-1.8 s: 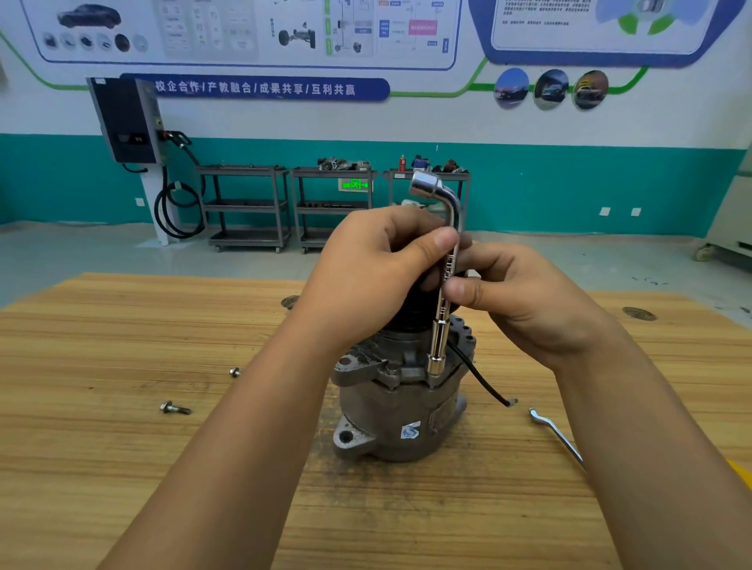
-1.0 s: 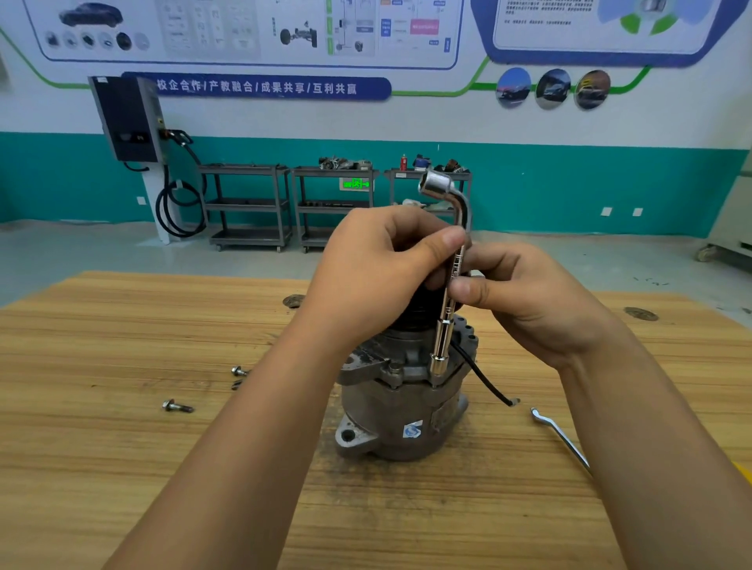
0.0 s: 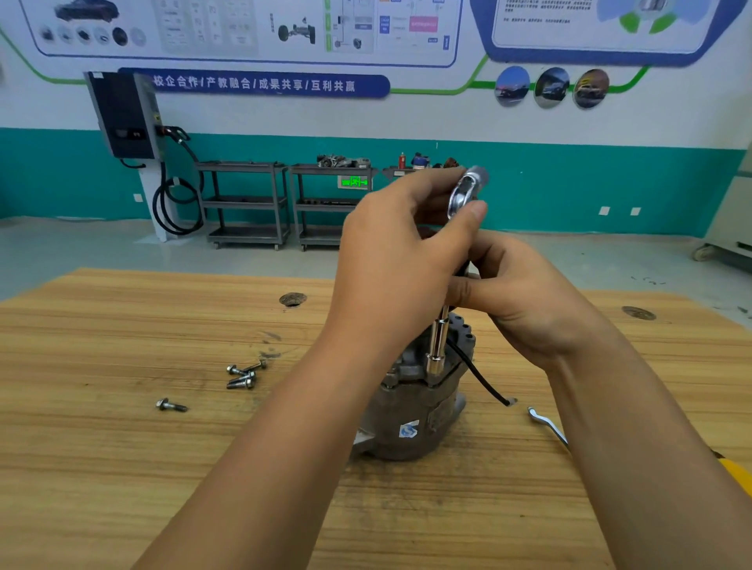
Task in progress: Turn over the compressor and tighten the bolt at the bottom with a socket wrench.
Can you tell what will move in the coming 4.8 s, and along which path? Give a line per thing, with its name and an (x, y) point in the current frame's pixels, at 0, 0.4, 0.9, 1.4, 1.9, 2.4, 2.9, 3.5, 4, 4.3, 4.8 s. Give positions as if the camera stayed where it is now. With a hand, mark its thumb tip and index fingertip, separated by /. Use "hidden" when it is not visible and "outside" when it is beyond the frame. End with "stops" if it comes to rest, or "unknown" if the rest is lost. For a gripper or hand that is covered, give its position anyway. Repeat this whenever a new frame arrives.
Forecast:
chrome L-shaped socket wrench: (445, 294) (449, 270) (444, 274) (443, 275) (431, 230) (457, 226) (431, 251) (432, 251) (437, 247) (427, 243) (414, 249)
grey metal compressor with pulley: (409, 374) (409, 374) (409, 374) (415, 353) (408, 348) (388, 338) stops
short silver flange bolt: (172, 405) (172, 405) (172, 405) (172, 405) (172, 405) (172, 405) (224, 365) (274, 326) (312, 332) (338, 336) (384, 343)
left hand: (481, 196)/(474, 163) (466, 198)/(496, 162) (470, 232)/(435, 166) (415, 403)/(335, 302) (360, 371)/(358, 334) (319, 334)/(330, 328) (184, 395)/(180, 381) (280, 329)/(282, 322) (356, 340)/(375, 309) (378, 336)/(391, 304) (394, 346)/(389, 314)
right hand: (421, 290)/(427, 276) (431, 283)/(418, 274) (425, 285)/(404, 271) (418, 289)/(414, 279) (416, 218)/(407, 215) (443, 214)/(436, 220) (417, 234)/(411, 240) (417, 237)/(411, 235) (422, 231)/(414, 226) (416, 230)/(417, 206) (405, 232)/(406, 209)

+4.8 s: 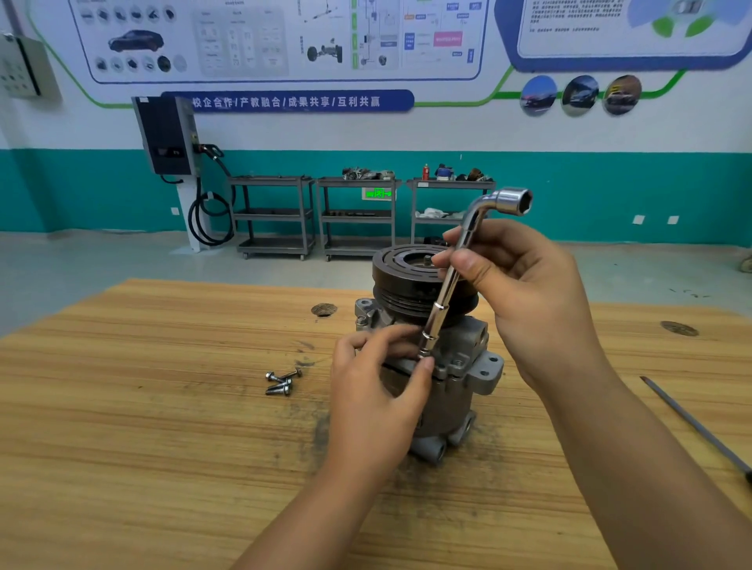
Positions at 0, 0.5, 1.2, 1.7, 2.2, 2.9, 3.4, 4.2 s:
chrome L-shaped socket wrench: (454, 268) (449, 268) (434, 273) (421, 272) (428, 273) stops
left hand: (430, 359)/(426, 327) (427, 362)/(428, 337) (381, 285)/(397, 270) (429, 232)/(440, 239) (441, 243)/(445, 241) (448, 244)/(455, 239) (428, 238)/(459, 231) (452, 252)/(453, 249)
right hand: (444, 251)/(446, 231) (446, 249)/(436, 238) (420, 265)/(414, 264) (417, 273)/(403, 258) (408, 285)/(420, 278) (411, 284)/(418, 274) (421, 285)/(425, 278) (423, 287)/(413, 275)

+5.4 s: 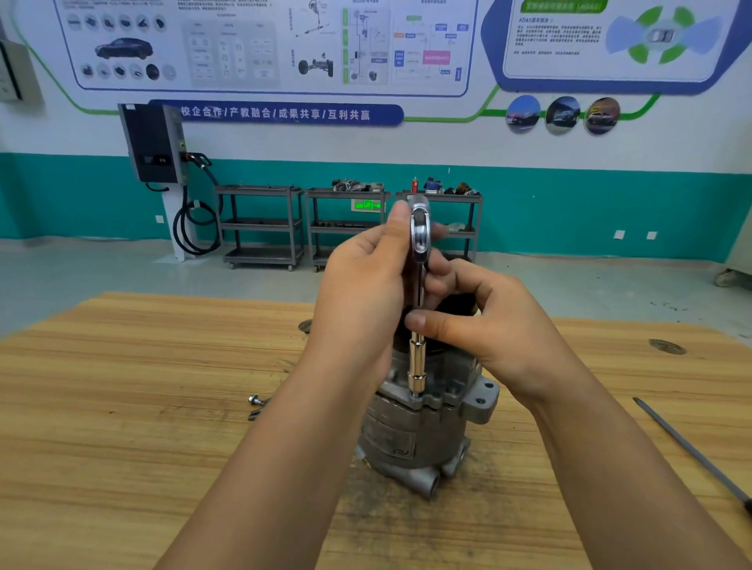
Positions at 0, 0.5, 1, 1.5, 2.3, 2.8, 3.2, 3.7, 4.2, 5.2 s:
left hand: (401, 200)/(438, 234) (442, 230)/(465, 230) (463, 277)/(439, 275) (447, 266)/(442, 271) (441, 252)/(449, 240) (459, 266)/(448, 241) (448, 255)/(458, 241) (461, 252)/(445, 259) (435, 246)/(452, 258) (461, 253)/(445, 263)
right hand: (401, 323)/(414, 308) (408, 318)/(393, 300) (400, 311)/(409, 291) (415, 315)/(403, 299) (423, 304)/(404, 288) (404, 311)/(413, 298) (416, 307)/(394, 286) (410, 309)/(398, 290) (401, 300)/(398, 284) (396, 307)/(405, 294)

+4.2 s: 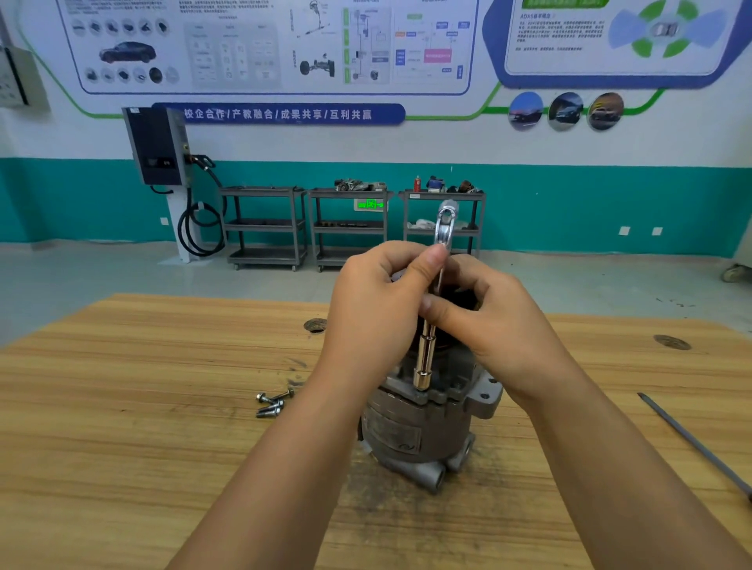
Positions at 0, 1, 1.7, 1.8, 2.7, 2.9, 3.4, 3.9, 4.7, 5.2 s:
chrome L-shaped socket wrench: (434, 297) (429, 301) (434, 300) (434, 303) (424, 303) (426, 325) (426, 295) (429, 297) (414, 296) (399, 263)
left hand: (439, 243)/(455, 255) (464, 250)/(449, 260) (448, 241)/(473, 253) (456, 244)/(470, 253) (454, 242)/(436, 240) (454, 218)/(454, 233) (400, 197)/(454, 235) (391, 189)/(450, 224) (426, 192)/(436, 236) (382, 139)/(410, 190)
right hand: (405, 297)/(403, 282) (400, 303)/(409, 291) (419, 306)/(408, 295) (417, 309)/(417, 302) (407, 304)/(414, 301) (405, 302)/(420, 302) (396, 304)/(411, 297) (403, 314)/(410, 278) (416, 314)/(411, 294) (405, 310)/(405, 291)

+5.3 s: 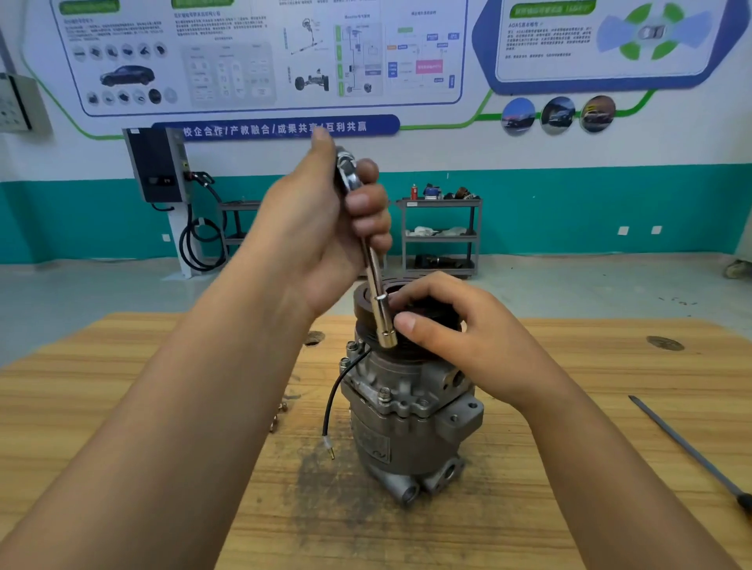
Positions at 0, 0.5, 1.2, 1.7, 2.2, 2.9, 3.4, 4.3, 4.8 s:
chrome L-shaped socket wrench: (368, 250) (426, 271) (442, 279) (445, 278) (444, 283) (443, 280) (431, 302) stops
short silver flange bolt: (255, 429) (255, 429) (265, 423) (269, 425) (355, 365) (418, 387) (423, 400) stops
left hand: (325, 129)/(369, 174) (299, 225)/(329, 242) (260, 417)/(264, 402) (272, 422)/(266, 416) (363, 367)/(364, 359) (426, 380)/(429, 379) (430, 396)/(426, 386) (399, 378)/(414, 370) (423, 279)/(395, 270)
right hand: (387, 317)/(382, 306) (404, 296)/(405, 283) (426, 278)/(420, 259) (430, 277)/(424, 251) (424, 279)/(426, 258) (419, 280)/(430, 259) (410, 299)/(417, 277) (419, 304)/(410, 293) (395, 305)/(413, 298)

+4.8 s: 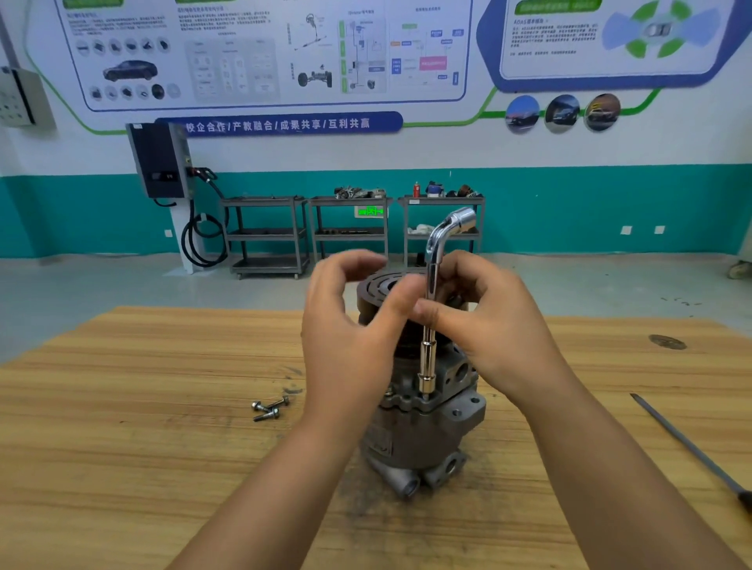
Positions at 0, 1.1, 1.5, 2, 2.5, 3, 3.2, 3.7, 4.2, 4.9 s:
left hand: (427, 272)/(399, 263) (445, 262)/(439, 258) (455, 268)/(437, 271) (426, 265)/(457, 263) (445, 266)/(450, 276) (439, 261)/(459, 264) (449, 269)/(451, 266) (435, 263)/(451, 263) (442, 265)/(439, 260) (435, 261)/(451, 260)
right hand: (399, 299)/(417, 292) (409, 303)/(404, 285) (407, 310)/(412, 303) (429, 303)/(408, 294) (421, 302)/(402, 284) (418, 309)/(419, 310) (410, 306)/(428, 305) (431, 305)/(411, 304) (407, 306)/(409, 296) (414, 303)/(406, 304)

